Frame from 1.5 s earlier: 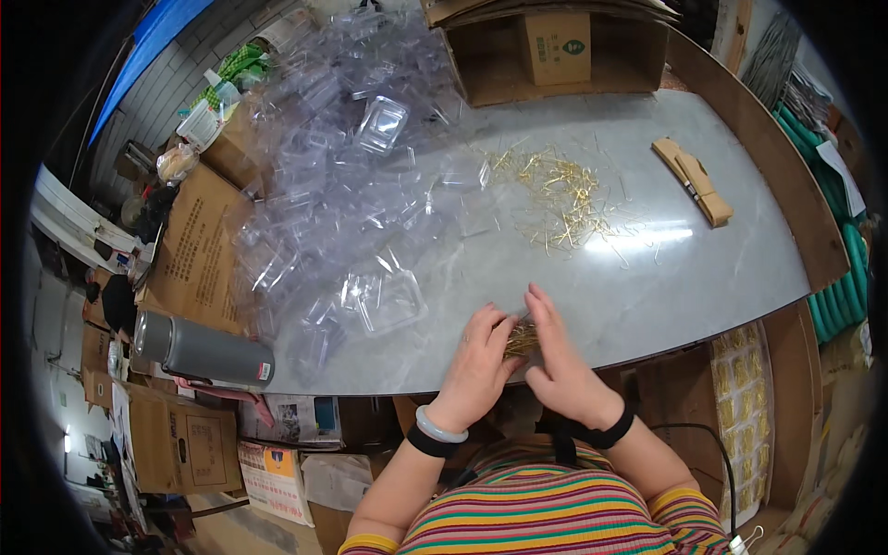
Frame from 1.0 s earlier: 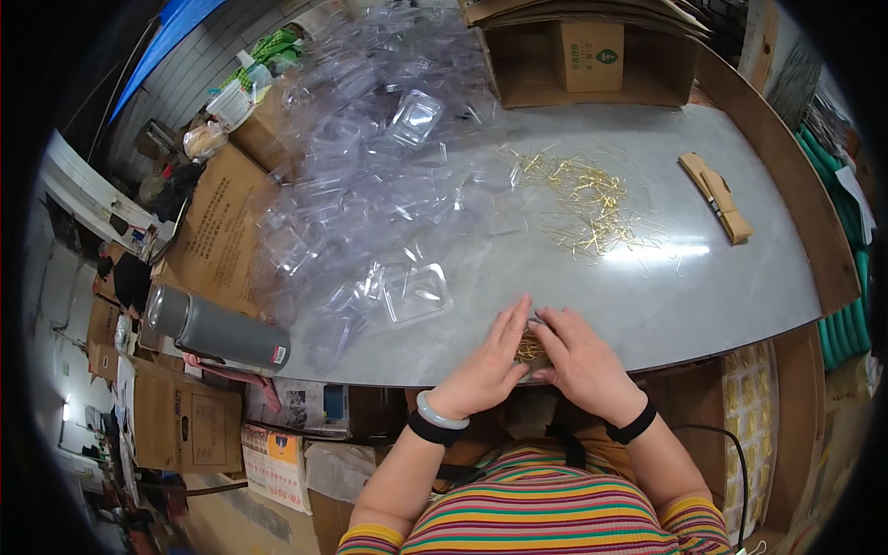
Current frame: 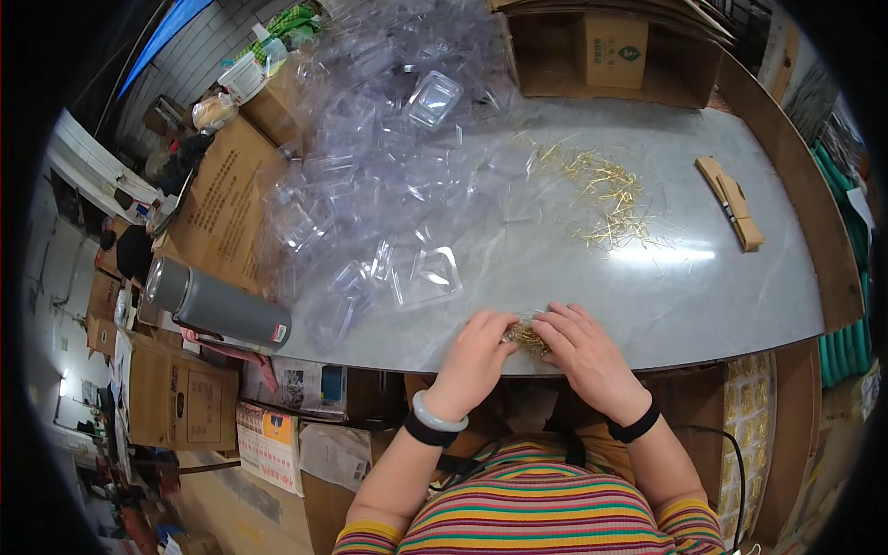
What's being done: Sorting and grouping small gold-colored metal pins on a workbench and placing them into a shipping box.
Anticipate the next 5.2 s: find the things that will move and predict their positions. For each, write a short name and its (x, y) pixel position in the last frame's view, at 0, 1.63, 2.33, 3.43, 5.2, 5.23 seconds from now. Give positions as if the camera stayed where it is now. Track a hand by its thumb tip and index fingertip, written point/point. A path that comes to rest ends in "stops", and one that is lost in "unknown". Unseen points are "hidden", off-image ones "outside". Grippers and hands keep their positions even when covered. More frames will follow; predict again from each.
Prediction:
first bunch of gold pins: (527, 339) hidden (542, 327) (501, 396) (537, 340) (538, 340)
clear plastic clamshell case: (426, 276) (426, 276) (397, 270) (500, 404) (540, 341) (540, 341)
left hand: (511, 349)/(512, 322) (521, 359)/(522, 311) (418, 292)/(408, 302) (504, 412)/(514, 379) (521, 353)/(512, 306) (521, 352)/(511, 305)
right hand: (550, 357)/(542, 320) (550, 359)/(540, 318) (573, 341)/(558, 311) (542, 410)/(516, 384) (569, 343)/(564, 312) (569, 340)/(564, 312)

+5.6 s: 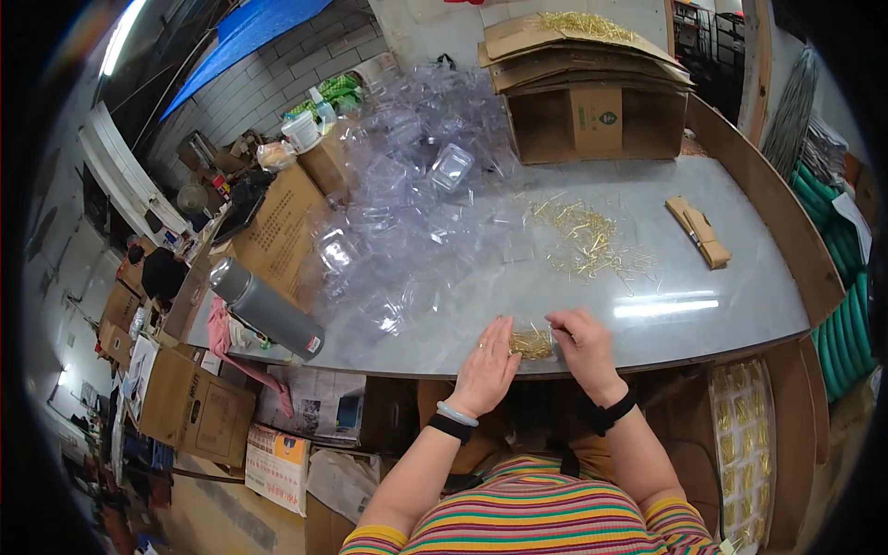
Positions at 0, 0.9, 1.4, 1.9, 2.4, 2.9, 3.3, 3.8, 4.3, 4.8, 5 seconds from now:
left hand: (516, 357)/(507, 318) (522, 371)/(517, 333) (528, 377)/(516, 329) (531, 376)/(508, 330) (528, 378)/(508, 330) (525, 372)/(513, 330) (527, 374)/(513, 330) (531, 379)/(517, 331) (533, 382)/(520, 332) (520, 364)/(518, 327) (520, 363)/(511, 351)
right hand: (557, 332)/(551, 319) (539, 356)/(532, 341) (534, 334)/(531, 313) (543, 356)/(537, 341) (550, 351)/(547, 339) (538, 362)/(538, 343) (539, 378)/(541, 364) (537, 365)/(543, 355) (533, 377)/(533, 347) (560, 344)/(553, 327) (563, 349)/(563, 337)

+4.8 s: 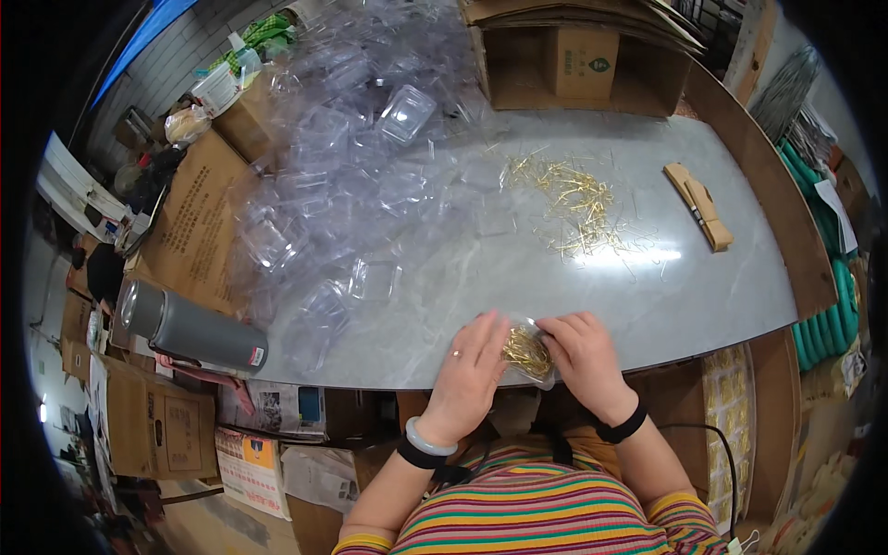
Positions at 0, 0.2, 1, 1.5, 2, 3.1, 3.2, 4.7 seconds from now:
first bunch of gold pins: (526, 351) (526, 352) (530, 340) (532, 346) (536, 352) (537, 353) (536, 354) (439, 322)
clear plastic clamshell case: (527, 352) (527, 354) (531, 342) (534, 345) (538, 352) (537, 352) (536, 353) (439, 322)
left hand: (504, 365)/(501, 324) (505, 366)/(494, 352) (522, 364)/(512, 327) (542, 371)/(524, 323) (535, 385)/(528, 336) (532, 386)/(528, 338) (532, 387)/(528, 339) (514, 386)/(515, 352)
right hand: (551, 340)/(544, 321) (554, 346)/(555, 332) (546, 360)/(551, 349) (557, 362)/(560, 352) (561, 336)/(564, 338) (546, 380)/(550, 351) (549, 378)/(554, 347) (575, 321)/(579, 268)

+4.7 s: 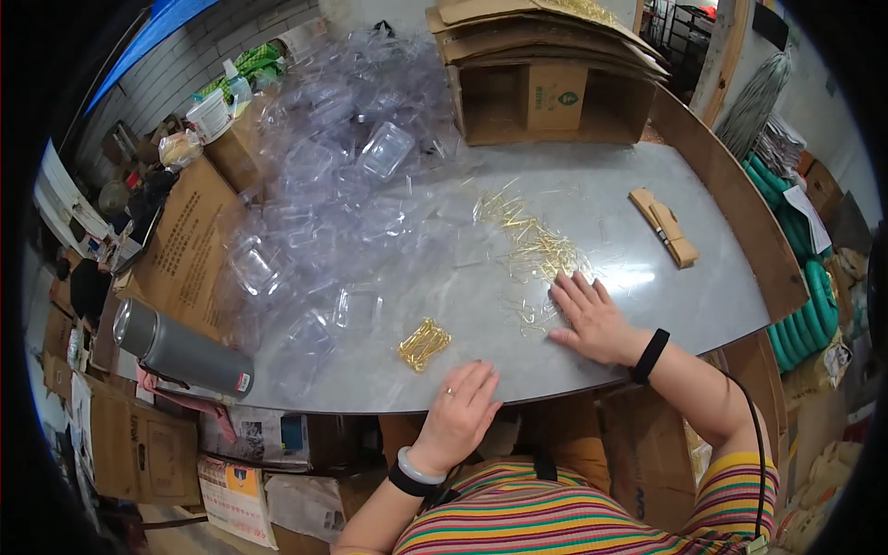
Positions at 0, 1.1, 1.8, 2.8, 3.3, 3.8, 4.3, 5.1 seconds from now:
second bunch of gold pins: (552, 294) hidden (529, 353) (527, 344) (529, 339) (522, 347) (530, 349) (506, 351)
left hand: (493, 406)/(492, 373) (494, 383)/(488, 347) (523, 387)/(508, 335) (529, 373)/(508, 327) (537, 394)/(500, 331) (519, 381)/(498, 334) (525, 386)/(520, 340) (500, 395)/(482, 346)
right hand: (548, 343)/(550, 292) (514, 364)/(520, 328) (554, 353)/(535, 327) (591, 272)/(581, 259) (555, 375)/(562, 335) (559, 368)/(554, 351) (554, 345)/(559, 317) (526, 383)/(528, 342)

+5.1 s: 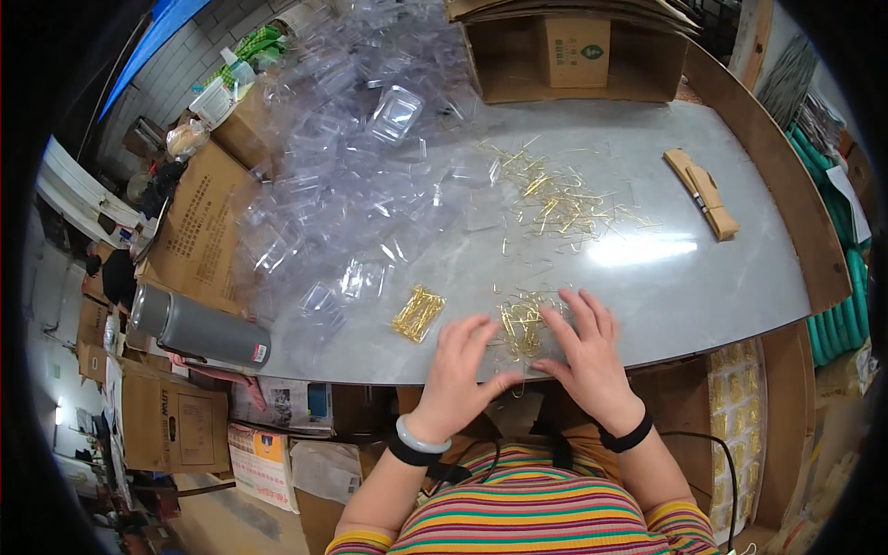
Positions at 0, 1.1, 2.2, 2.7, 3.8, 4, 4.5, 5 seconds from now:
second bunch of gold pins: (522, 325) (543, 316) (539, 345) (541, 341) (537, 338) (541, 338) (527, 343) (536, 338)
left hand: (513, 372)/(495, 318) (540, 365)/(514, 308) (519, 362)/(529, 331) (523, 356)/(525, 318) (526, 372)/(516, 311) (526, 370)/(516, 315) (520, 363)/(519, 311) (525, 358)/(527, 321)
right hand: (543, 360)/(545, 316) (569, 348)/(574, 316) (553, 359)/(550, 314) (547, 285)/(521, 267) (554, 372)/(557, 310) (553, 370)/(568, 307) (543, 365)/(537, 315) (542, 357)/(541, 315)

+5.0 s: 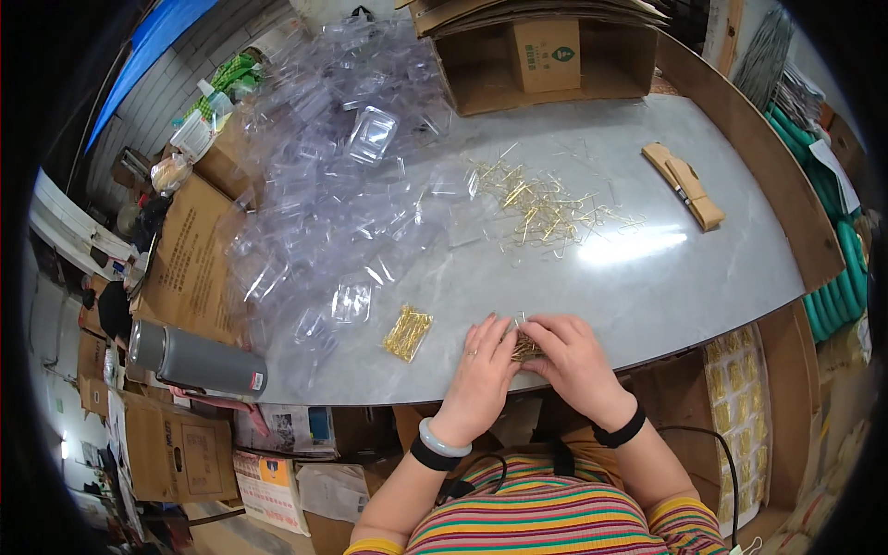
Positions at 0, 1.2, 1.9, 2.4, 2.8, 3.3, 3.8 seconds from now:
second bunch of gold pins: (524, 347) (521, 352) (508, 357) (493, 352) (509, 345) (519, 343) (509, 349)
left hand: (515, 368)/(514, 331) (507, 363)/(510, 331) (509, 376)/(499, 318) (493, 376)/(484, 332) (504, 370)/(493, 326) (507, 372)/(490, 333) (509, 372)/(499, 324)
right hand: (532, 365)/(527, 324) (536, 382)/(538, 339) (523, 374)/(519, 344) (523, 372)/(509, 349) (530, 361)/(517, 336) (538, 361)/(535, 322) (529, 374)/(523, 334)

